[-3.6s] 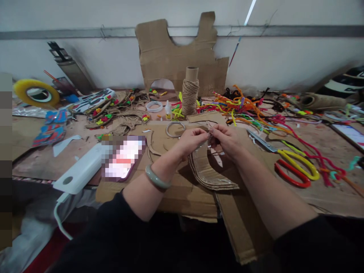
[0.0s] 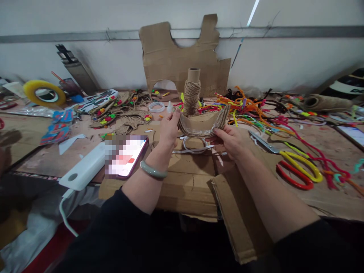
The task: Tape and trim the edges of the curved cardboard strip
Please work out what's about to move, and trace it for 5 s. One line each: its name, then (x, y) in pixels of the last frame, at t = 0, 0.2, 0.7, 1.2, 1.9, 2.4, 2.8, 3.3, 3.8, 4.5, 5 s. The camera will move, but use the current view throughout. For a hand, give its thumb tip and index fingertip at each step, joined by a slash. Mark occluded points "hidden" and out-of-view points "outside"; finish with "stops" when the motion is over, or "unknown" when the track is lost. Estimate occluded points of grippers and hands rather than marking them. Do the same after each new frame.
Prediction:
curved cardboard strip with twine edging: (202, 127) (202, 128) (202, 128) (202, 128) (205, 125) (203, 124) (203, 123) (202, 121) (199, 119) (185, 115) (173, 111)
left hand: (180, 105)/(180, 116) (179, 106)/(179, 116) (179, 107)/(179, 115) (175, 103)/(178, 115) (194, 111)/(191, 123) (204, 126)/(201, 132) (201, 120)/(199, 128) (190, 109)/(190, 117) (182, 110)/(185, 111) (168, 107)/(171, 109) (158, 108)/(162, 108)
right hand: (209, 128)/(210, 130) (209, 129)/(211, 130) (211, 128)/(212, 130) (212, 129)/(213, 129) (223, 118)/(221, 120) (232, 114)/(229, 118) (228, 118)/(228, 121) (228, 114)/(224, 120) (235, 111)/(219, 123) (200, 145)/(199, 147) (195, 152)/(195, 153)

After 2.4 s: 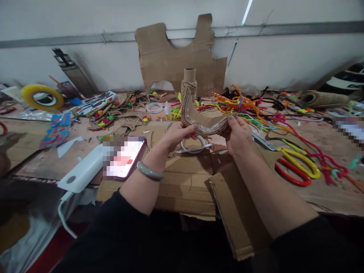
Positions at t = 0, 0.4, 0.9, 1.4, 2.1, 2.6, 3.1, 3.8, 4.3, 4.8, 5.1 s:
curved cardboard strip with twine edging: (199, 124) (200, 122) (198, 121) (195, 119) (181, 115) (170, 111) (172, 113) (176, 114) (177, 115) (182, 118) (190, 118)
short length of jute twine: hidden hidden hidden hidden (180, 151) (180, 151) (180, 151) (178, 151) (185, 154) (197, 141) (197, 135)
coiled white cord: (193, 144) (193, 144) (193, 144) (193, 144) (193, 144) (191, 141) (197, 133) stops
left hand: (200, 125)/(198, 131) (197, 119)/(195, 128) (186, 109)/(187, 117) (178, 110)/(181, 111) (164, 107)/(167, 109) (155, 109)/(159, 108) (154, 109)/(158, 108) (159, 110)/(163, 109) (160, 110)/(164, 110) (167, 112)/(169, 114) (180, 115)/(178, 117)
right hand: (227, 113)/(225, 117) (223, 117)/(224, 120) (224, 113)/(220, 119) (231, 109)/(216, 122) (197, 144)/(197, 146) (193, 152)/(192, 153) (191, 147)/(188, 147) (188, 150)/(185, 152) (200, 145)/(199, 147) (201, 129)/(203, 134) (210, 120)/(213, 120)

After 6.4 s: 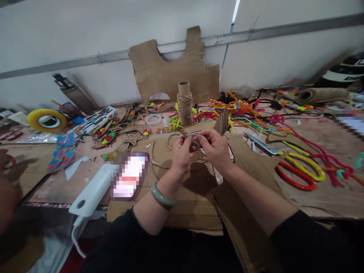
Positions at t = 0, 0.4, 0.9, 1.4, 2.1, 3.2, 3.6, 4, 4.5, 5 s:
curved cardboard strip with twine edging: (213, 132) (216, 129) (219, 130) (219, 130) (214, 131) (211, 133) (203, 130) (197, 133) (198, 133) (200, 137)
short length of jute twine: (196, 144) (195, 146) (194, 142) (194, 141) (192, 143) (193, 147) (193, 147) (194, 147) (199, 148) (201, 150)
left hand: (194, 135)/(191, 139) (194, 136)/(193, 137) (195, 136)/(195, 138) (195, 135)/(193, 141) (191, 133)/(190, 140) (190, 131)/(189, 138) (180, 131)/(182, 137) (173, 127)/(175, 135) (174, 126)/(174, 138) (178, 126)/(179, 134)
right hand: (199, 135)/(198, 137) (198, 137)/(197, 140) (196, 139)/(195, 144) (196, 141)/(195, 145) (194, 142)/(192, 143) (197, 146)/(194, 146) (197, 147)/(192, 144) (199, 144)/(203, 146) (202, 142)/(208, 146) (208, 134)/(213, 130)

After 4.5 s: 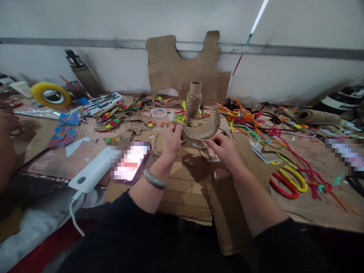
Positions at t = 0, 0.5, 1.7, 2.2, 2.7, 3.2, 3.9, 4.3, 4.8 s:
left hand: (182, 121)/(180, 133) (185, 122)/(185, 129) (195, 129)/(192, 133) (196, 130)/(193, 135) (195, 130)/(192, 133) (191, 131)/(191, 133) (194, 126)/(193, 131) (198, 129)/(195, 132) (198, 135)/(196, 132)
right hand: (205, 140)/(210, 145) (212, 134)/(217, 131) unknown

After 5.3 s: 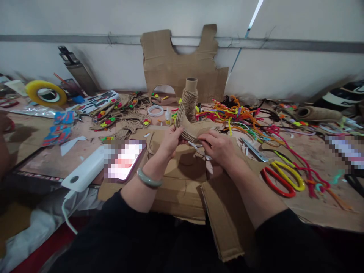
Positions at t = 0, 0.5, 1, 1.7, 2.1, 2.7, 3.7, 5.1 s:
curved cardboard strip with twine edging: (191, 129) (191, 129) (191, 130) (188, 124) (184, 123) (188, 124) stops
short length of jute twine: (191, 140) (190, 139) (192, 140) (195, 138) (192, 138) (193, 141) (187, 135) (185, 134)
left hand: (185, 128)/(183, 130) (183, 127)/(182, 127) (180, 124)/(178, 124) (195, 131)/(194, 134) (189, 131)/(190, 132) (192, 135)/(193, 136) (199, 137)/(200, 137) (193, 139)/(195, 137)
right hand: (201, 140)/(197, 140) (201, 141)/(196, 140) (214, 126)/(219, 119) (201, 134)/(203, 137) (194, 143)/(197, 147) (205, 137)/(204, 139) (203, 139)/(199, 132) (206, 139)/(204, 140)

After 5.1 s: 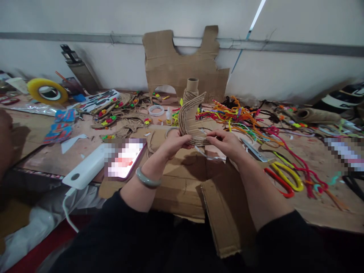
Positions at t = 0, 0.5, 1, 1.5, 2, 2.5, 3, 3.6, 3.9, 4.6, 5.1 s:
curved cardboard strip with twine edging: (189, 123) (193, 120) (194, 118) (195, 119) (197, 119) (194, 120) (193, 119) (195, 119) stops
short length of jute twine: (185, 133) (189, 133) (189, 129) stops
left hand: (194, 138)/(196, 137) (196, 135)/(195, 132) (201, 136)/(199, 137) (201, 138)/(201, 140) (202, 139)/(201, 141) (201, 135)/(200, 138) (199, 132)/(197, 138) (197, 134)/(197, 137) (199, 138)/(198, 140) stops
right hand: (207, 138)/(205, 140) (206, 137)/(207, 142) (203, 139)/(201, 137) (202, 139)/(201, 141) (202, 140)/(201, 143) (204, 138)/(198, 139) (202, 140)/(194, 139) (202, 139)/(200, 128) (201, 140)/(198, 132) (200, 141)/(196, 136) (201, 139)/(198, 136)

